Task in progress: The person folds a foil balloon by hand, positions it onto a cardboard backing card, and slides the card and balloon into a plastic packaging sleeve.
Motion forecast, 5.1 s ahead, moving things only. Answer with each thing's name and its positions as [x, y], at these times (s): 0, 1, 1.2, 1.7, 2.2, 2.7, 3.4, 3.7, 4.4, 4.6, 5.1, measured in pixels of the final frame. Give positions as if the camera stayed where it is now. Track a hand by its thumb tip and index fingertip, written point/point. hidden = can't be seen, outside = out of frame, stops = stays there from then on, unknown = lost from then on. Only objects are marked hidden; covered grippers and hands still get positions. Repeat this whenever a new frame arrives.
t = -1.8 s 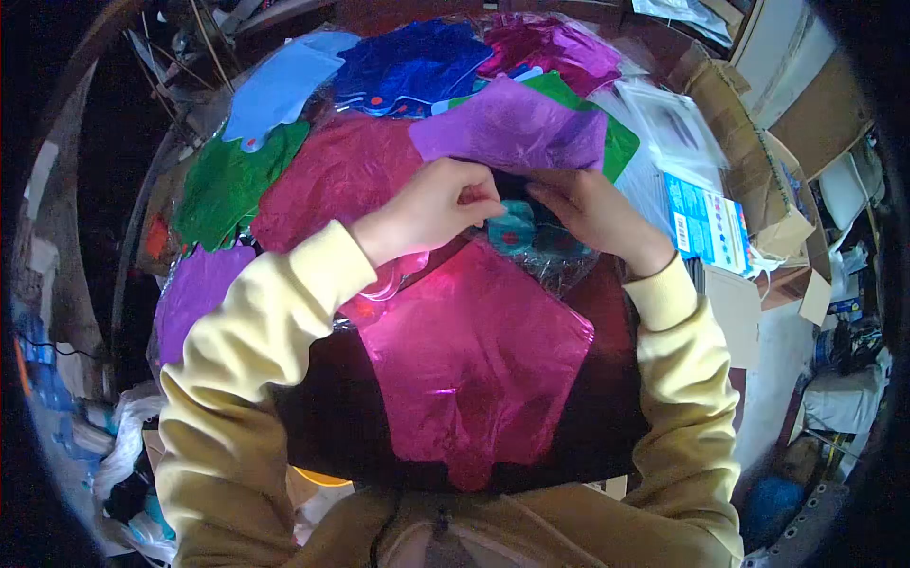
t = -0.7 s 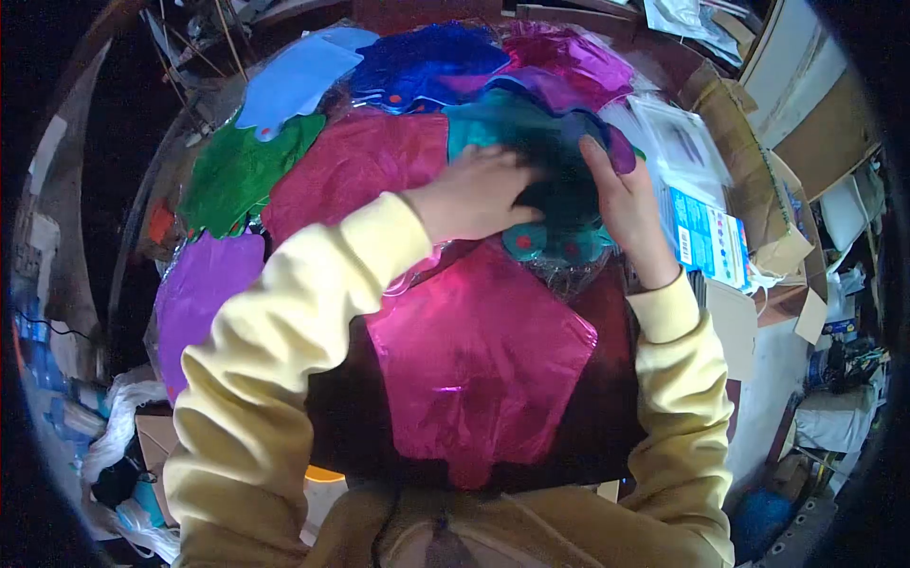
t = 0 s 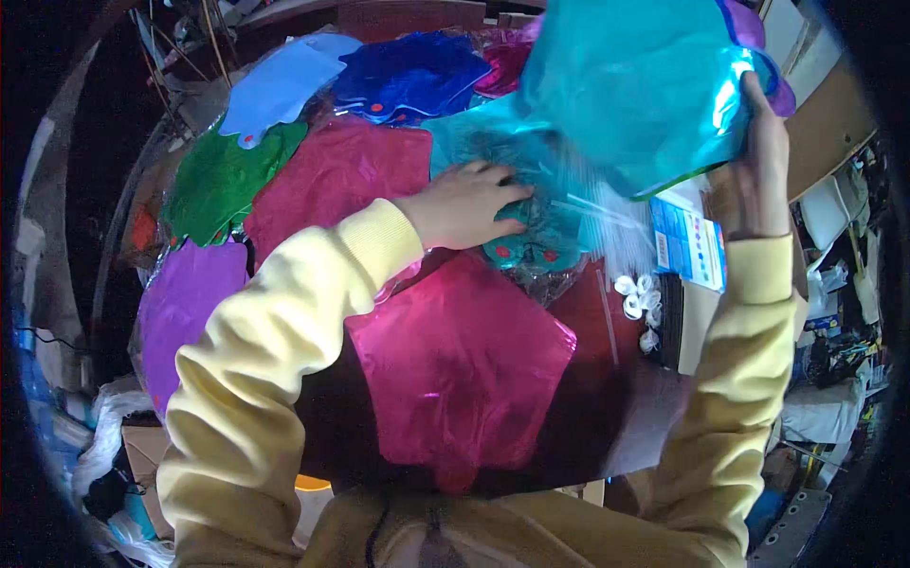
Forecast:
stack of purple and green foil balloons: [697, 78] [441, 167] [433, 163] [465, 181] stops
left hand: [518, 229]/[525, 191] [396, 150]/[403, 135] [385, 146]/[393, 131] [392, 83]/[387, 50] [500, 140]/[510, 127] [501, 140]/[511, 125] [501, 141]/[512, 126] [503, 139]/[511, 127] [511, 86]/[505, 76] [518, 93]/[513, 84] [513, 101]/[507, 95]
right hand: [748, 73]/[731, 69] [532, 117]/[519, 94] [549, 94]/[550, 83] [553, 116]/[550, 100] [545, 108]/[539, 93] [554, 108]/[550, 92] [556, 100]/[554, 94] [552, 92]/[548, 91] [532, 100]/[541, 96] [529, 99]/[537, 95] [534, 95]/[549, 98]

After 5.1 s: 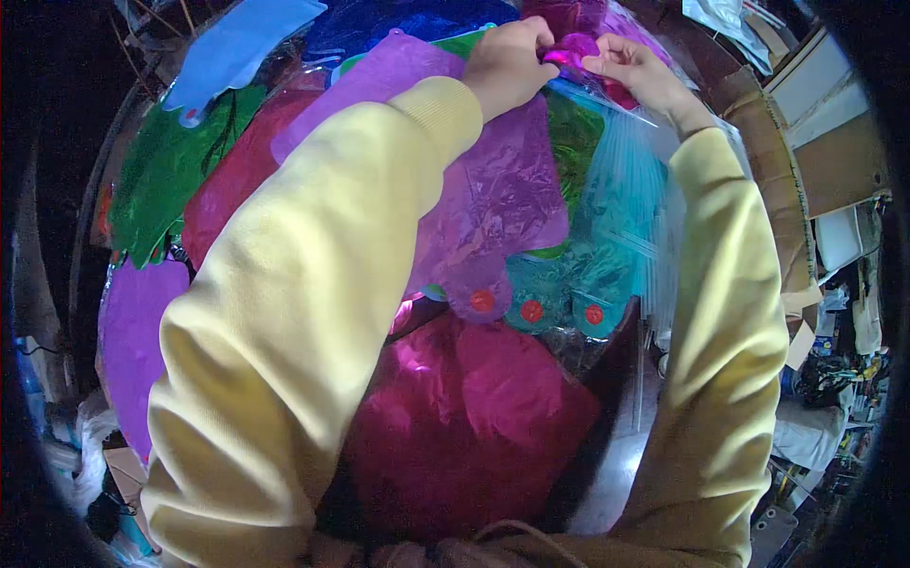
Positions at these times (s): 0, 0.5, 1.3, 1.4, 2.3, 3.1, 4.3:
stack of purple and green foil balloons: [476, 185] [476, 185] hidden hidden [474, 467] [460, 466] [469, 485]
magenta foil balloon: [590, 28] [653, 45] [451, 139] [430, 152] [431, 507] [455, 495] [474, 512]
pink-red foil balloon: [466, 429] [466, 429] [466, 429] [466, 429] hidden hidden [435, 356]
left hand: [554, 68]/[546, 58] [554, 83]/[552, 76] [339, 44]/[337, 73] [357, 48]/[366, 71] [216, 490]/[223, 436] [369, 444]/[349, 411] [385, 468]/[374, 441]
right hand: [583, 64]/[603, 72] [759, 69]/[752, 62] [465, 331]/[437, 321] [450, 340]/[424, 327] [719, 436]/[724, 413] [548, 448]/[556, 428] [587, 441]/[596, 423]

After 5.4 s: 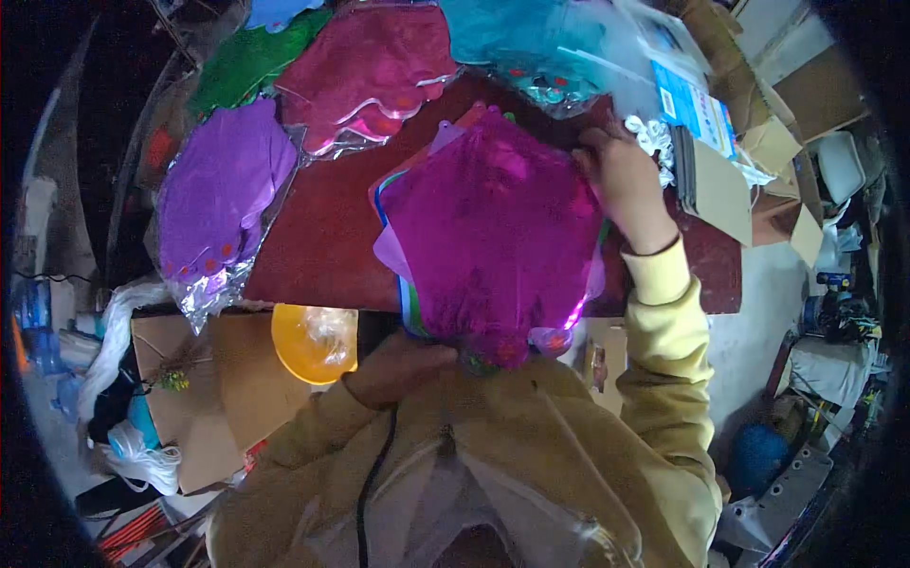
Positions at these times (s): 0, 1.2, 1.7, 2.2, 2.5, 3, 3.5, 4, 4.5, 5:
stack of purple and green foil balloons: [491, 234] [498, 222] [484, 212] [491, 235] hidden hidden hidden hidden hidden hidden
magenta foil balloon: [493, 234] [495, 216] [479, 207] [494, 234] [479, 222] [483, 232] [497, 242] [495, 224] [498, 223] [503, 225]
pink-red foil balloon: [448, 135] [381, 199] [375, 195] [390, 192] hidden hidden hidden hidden hidden hidden
left hand: [458, 340]/[472, 321] [491, 304]/[529, 313] [487, 312]/[538, 328] [504, 311]/[540, 330] [510, 332]/[519, 356] [511, 362]/[512, 382] [507, 339]/[526, 356] [515, 317]/[516, 336] [523, 318]/[528, 336] [525, 298]/[536, 326]
right hand: [583, 155]/[592, 143] [536, 349]/[531, 354] [518, 273]/[513, 230] [614, 261]/[615, 239] [603, 234]/[601, 215] [540, 132]/[514, 105] [525, 119]/[496, 105] [622, 204]/[614, 180] [595, 169]/[583, 150] [538, 124]/[493, 103]

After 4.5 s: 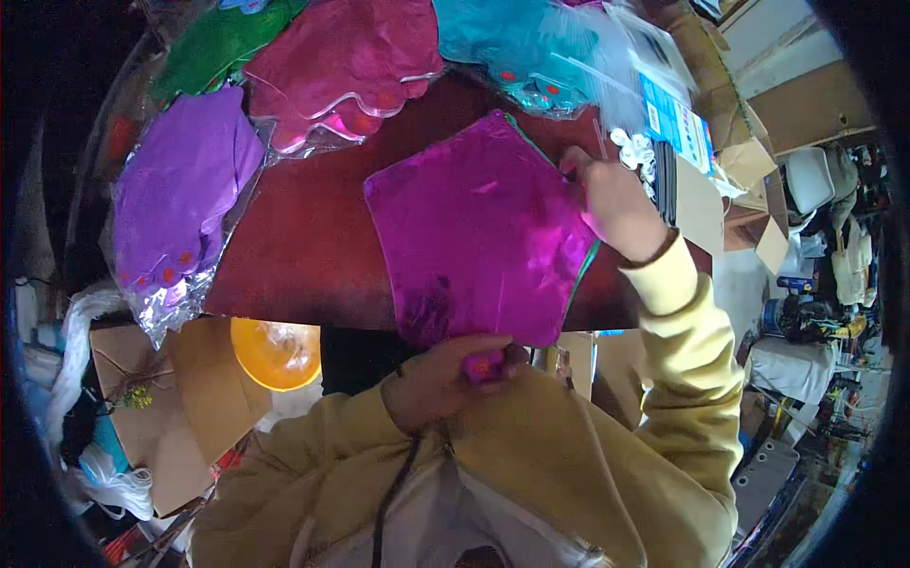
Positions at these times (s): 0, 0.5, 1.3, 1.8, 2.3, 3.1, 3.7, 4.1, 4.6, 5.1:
magenta foil balloon: [481, 234] [488, 239] [497, 246] [496, 239] [504, 242] [507, 248] [506, 246] [498, 241] [506, 248] [521, 246]
left hand: [506, 335]/[512, 353] [510, 316]/[522, 344] [510, 342]/[514, 364] [510, 333]/[511, 359] [509, 342]/[499, 364] [512, 339]/[513, 366] [512, 332]/[513, 364] [514, 340]/[515, 363] [454, 317]/[465, 296] [492, 228]/[475, 195]
right hand: [582, 182]/[571, 161] [527, 132]/[482, 106] [544, 131]/[516, 109] [590, 182]/[577, 159] [541, 133]/[509, 116] [547, 137]/[520, 117] [549, 139]/[524, 119] [550, 209]/[535, 175] [539, 238]/[523, 203] [540, 243]/[517, 206]

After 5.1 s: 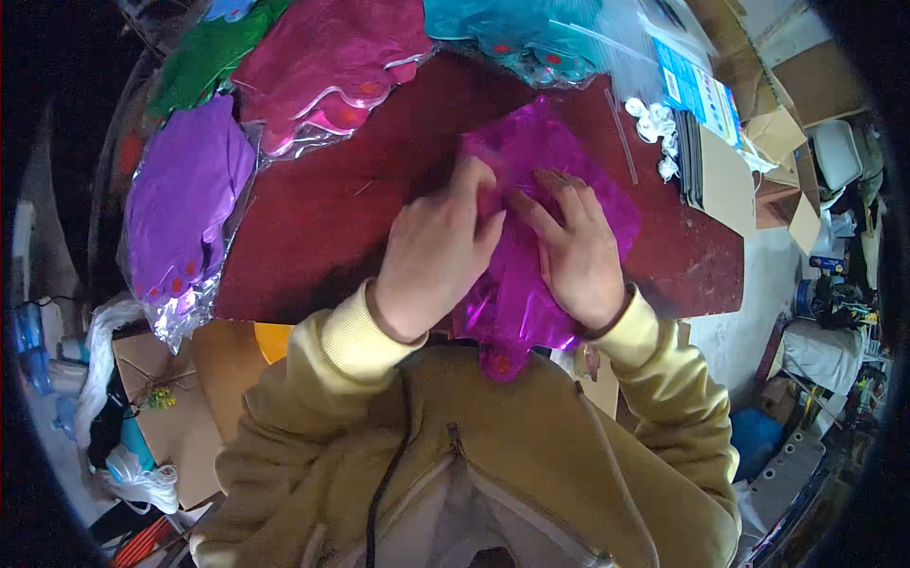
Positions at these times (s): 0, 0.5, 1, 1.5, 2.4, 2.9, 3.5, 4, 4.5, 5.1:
magenta foil balloon: [526, 234] [528, 236] [538, 238] [541, 236] [541, 242] [540, 239] [541, 238] [540, 236] [543, 239] [549, 235]
left hand: [492, 216]/[470, 181] [456, 224]/[433, 180] [507, 244]/[506, 186] [505, 253]/[507, 200] [477, 350]/[485, 331] [478, 339]/[476, 309] [504, 271]/[499, 164] [489, 322]/[496, 210] [459, 365]/[501, 302] unknown
right hand: [548, 230]/[520, 190] [537, 237]/[519, 195] [540, 239]/[526, 204] [577, 202]/[578, 158] [550, 218]/[538, 183] [548, 218]/[538, 181] [548, 223]/[539, 181] [548, 217]/[537, 177] [551, 219]/[537, 179] [628, 215]/[655, 184]

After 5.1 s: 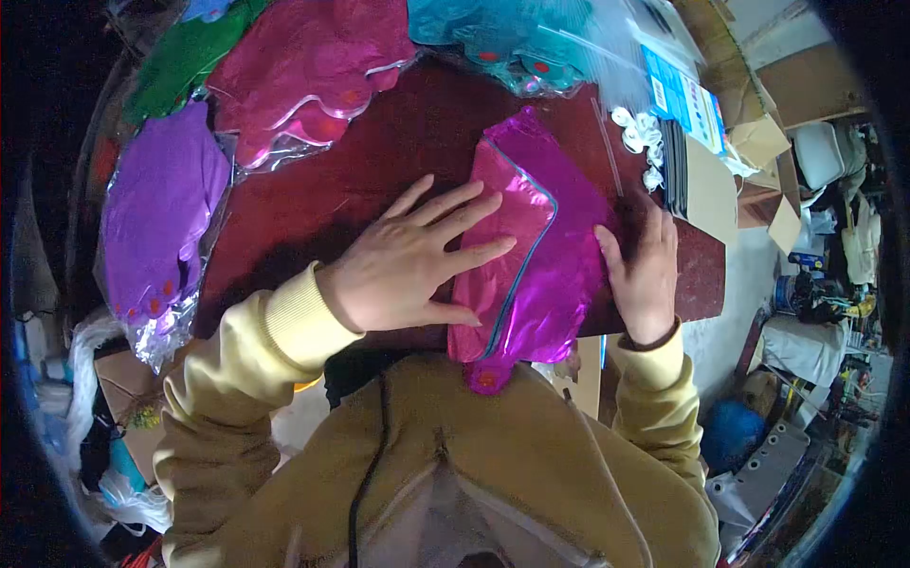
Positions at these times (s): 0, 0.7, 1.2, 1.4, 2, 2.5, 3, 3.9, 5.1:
magenta foil balloon: [533, 248] [528, 250] [501, 253] [501, 254] [505, 243] [498, 243] [502, 248] [506, 252] [516, 180]
right hand: [614, 229]/[641, 198] [603, 248]/[619, 212] [546, 261]/[565, 195] [528, 231]/[525, 180] [526, 178]/[530, 162] [507, 173]/[511, 159] [507, 177]/[511, 162] [531, 257]/[535, 195] [543, 173]/[556, 187]

